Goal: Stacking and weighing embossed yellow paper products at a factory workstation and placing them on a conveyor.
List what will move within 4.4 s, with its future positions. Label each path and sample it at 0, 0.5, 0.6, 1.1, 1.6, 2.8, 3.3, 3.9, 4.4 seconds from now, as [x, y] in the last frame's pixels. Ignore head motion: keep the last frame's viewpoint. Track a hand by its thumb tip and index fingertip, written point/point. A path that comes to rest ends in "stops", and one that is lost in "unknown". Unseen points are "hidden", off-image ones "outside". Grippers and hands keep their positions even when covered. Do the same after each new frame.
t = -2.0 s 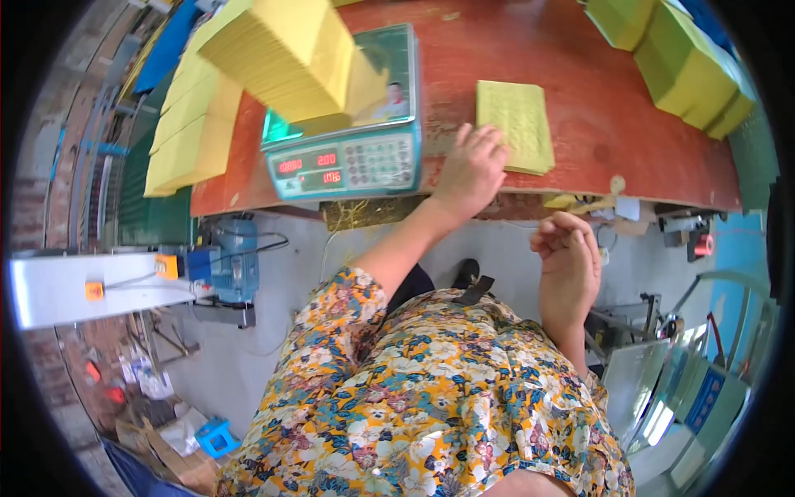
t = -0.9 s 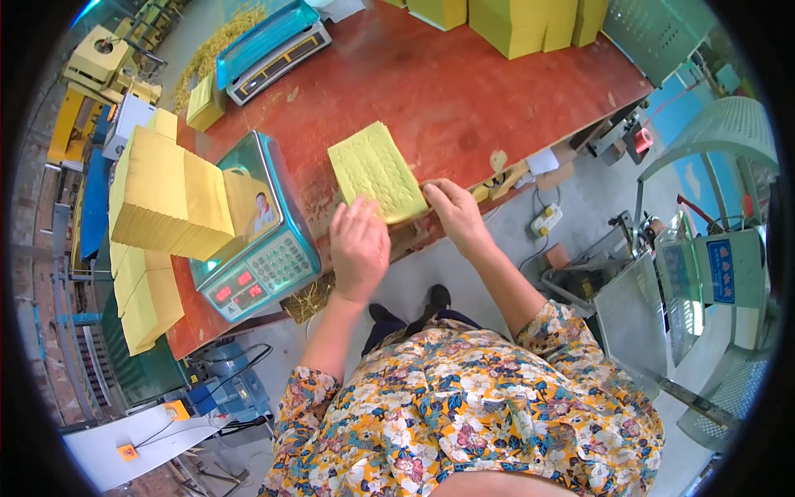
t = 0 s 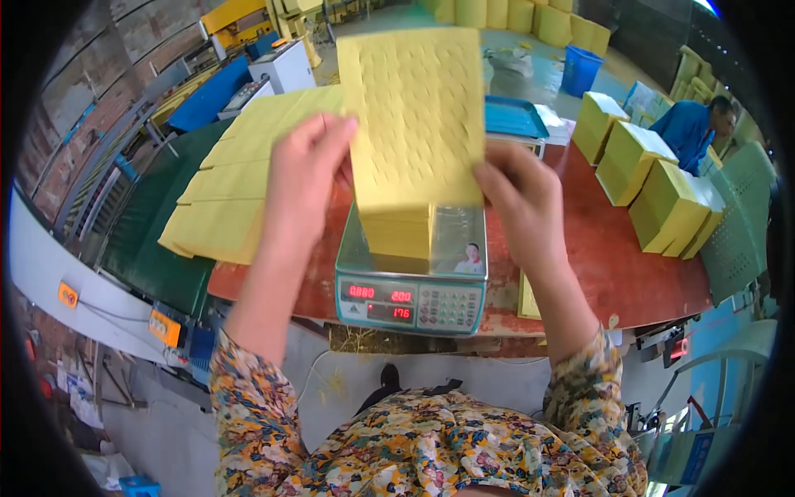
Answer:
embossed yellow paper sheets: [414, 118] [392, 118] [391, 120] [390, 125] stops
left hand: [356, 125]/[356, 152] [363, 108]/[357, 122] [363, 111]/[357, 124] [363, 118]/[357, 130] [292, 228]/[297, 235] [393, 421]/[397, 425] [461, 368]/[461, 365] [526, 290]/[530, 266] [520, 251]/[506, 241]
right hand: [480, 174]/[478, 157] [430, 130]/[437, 109] [433, 131]/[437, 111] [433, 140]/[435, 127] [449, 238]/[443, 224] [427, 425]/[420, 419] [451, 393]/[447, 384] [505, 432]/[508, 425] [508, 463]/[513, 455]

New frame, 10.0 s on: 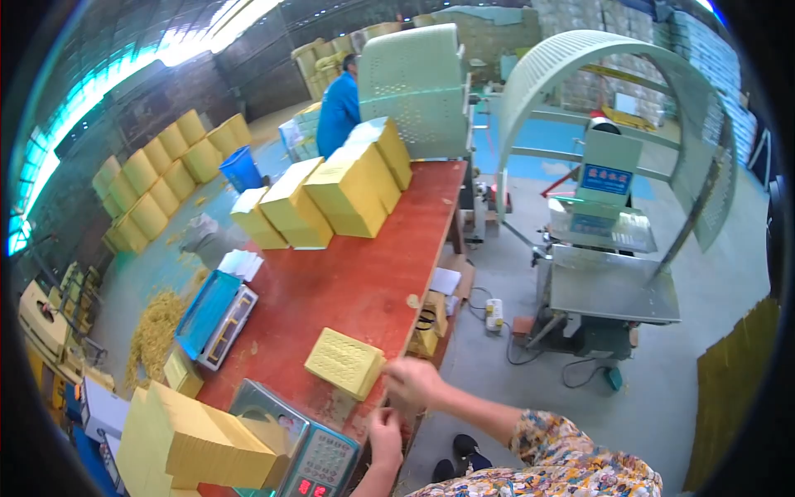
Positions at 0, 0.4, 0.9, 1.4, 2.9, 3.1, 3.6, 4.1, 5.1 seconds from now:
left hand: [401, 411]/[402, 410] [547, 446]/[550, 440] [663, 449]/[662, 451] [698, 360]/[696, 363] [677, 347]/[671, 348] [648, 345]/[642, 344] [629, 321]/[627, 314] [650, 334]/[647, 331] [715, 265]/[714, 272]
right hand: [388, 384]/[385, 374] [504, 468]/[502, 463] [672, 416]/[666, 416] [695, 339]/[688, 344] [696, 325]/[692, 325] [687, 342]/[683, 343] [679, 359]/[675, 361] [681, 354]/[677, 356] [710, 270]/[707, 271]

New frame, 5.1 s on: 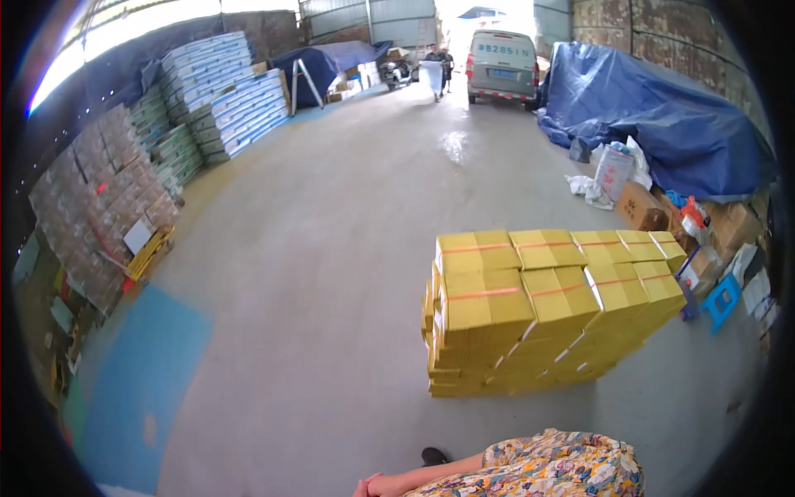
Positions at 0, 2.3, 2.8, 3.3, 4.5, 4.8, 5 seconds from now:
right hand: outside [288, 192]/[287, 196] [305, 170]/[305, 172] [318, 157]/[319, 160] [376, 138]/[377, 141] [385, 131]/[385, 134] [390, 132]/[390, 134]

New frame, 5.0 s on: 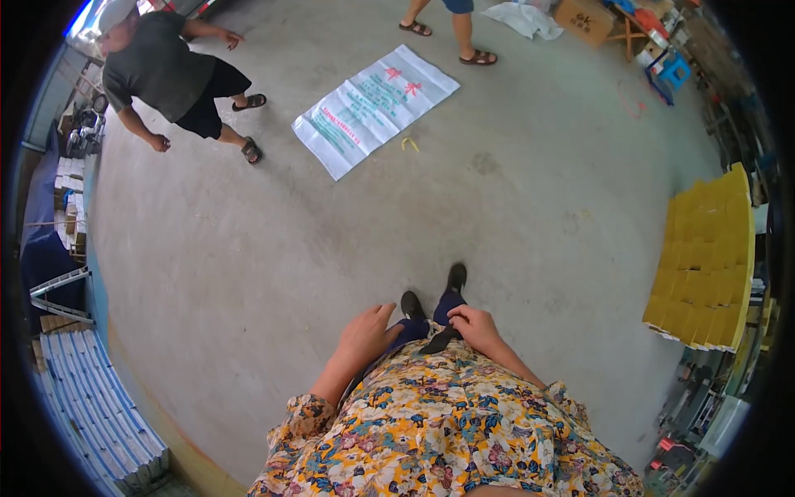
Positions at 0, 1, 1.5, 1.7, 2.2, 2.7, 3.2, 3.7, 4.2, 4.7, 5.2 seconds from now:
left hand: [398, 328]/[391, 306] [441, 267]/[433, 246] [415, 277]/[406, 255] [408, 278]/[400, 257] [393, 272]/[389, 250] [410, 254]/[408, 230] [512, 275]/[518, 256] unknown
right hand: [454, 318]/[451, 314] [481, 250]/[477, 248] [460, 267]/[457, 264] [455, 273]/[452, 270] [441, 270]/[439, 268] [445, 272]/[443, 269] [517, 292]/[513, 289] [578, 327]/[574, 323] [621, 308]/[617, 306] [621, 307]/[616, 305] [575, 309]/[568, 308]

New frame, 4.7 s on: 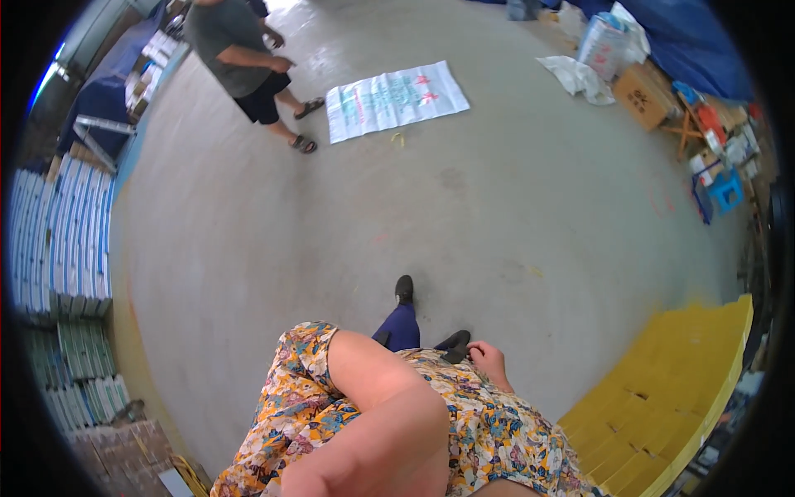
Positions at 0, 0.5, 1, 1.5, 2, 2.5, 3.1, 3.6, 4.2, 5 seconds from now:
right hand: [472, 348]/[470, 345] [405, 306]/[404, 304] [365, 268]/[365, 267] [398, 214]/[398, 217] [444, 162]/[442, 164] [470, 89]/[468, 92] [497, 49]/[496, 53] [470, 45]/[471, 50] [481, 33]/[483, 36] [499, 39]/[503, 39]

